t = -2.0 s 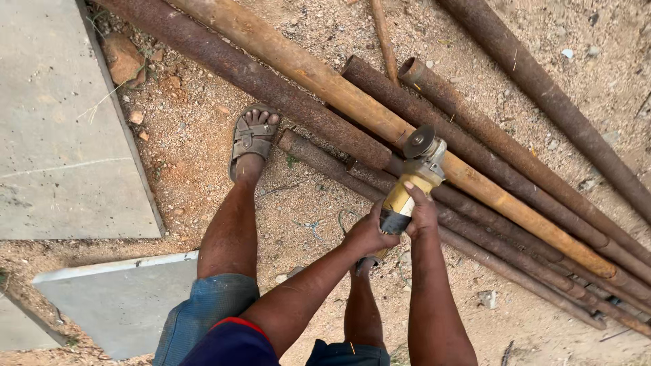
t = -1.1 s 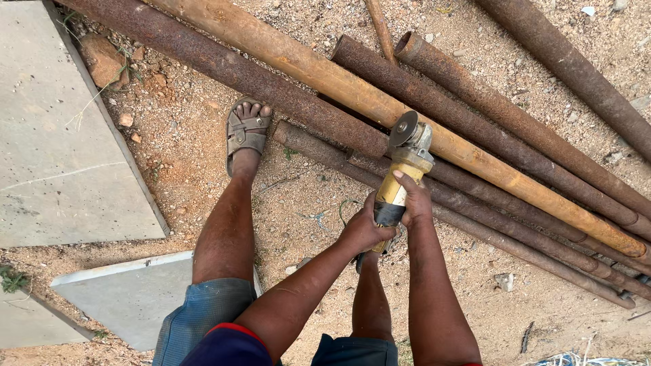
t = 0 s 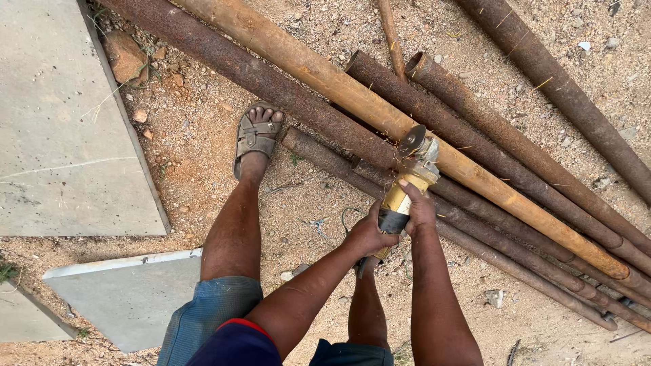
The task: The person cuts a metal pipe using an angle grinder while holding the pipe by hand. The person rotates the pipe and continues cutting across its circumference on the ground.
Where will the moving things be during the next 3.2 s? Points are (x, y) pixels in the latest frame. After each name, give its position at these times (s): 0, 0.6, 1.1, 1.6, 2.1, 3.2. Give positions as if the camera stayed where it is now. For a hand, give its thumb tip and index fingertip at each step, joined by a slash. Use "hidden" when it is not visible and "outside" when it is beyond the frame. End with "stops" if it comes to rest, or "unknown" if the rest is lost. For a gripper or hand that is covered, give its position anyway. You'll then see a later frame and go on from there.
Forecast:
right hand: (403, 183)/(403, 183) (405, 182)/(404, 179) (406, 179)/(406, 178) (407, 180)/(407, 179) (405, 178)/(406, 178) (412, 172)/(410, 170)

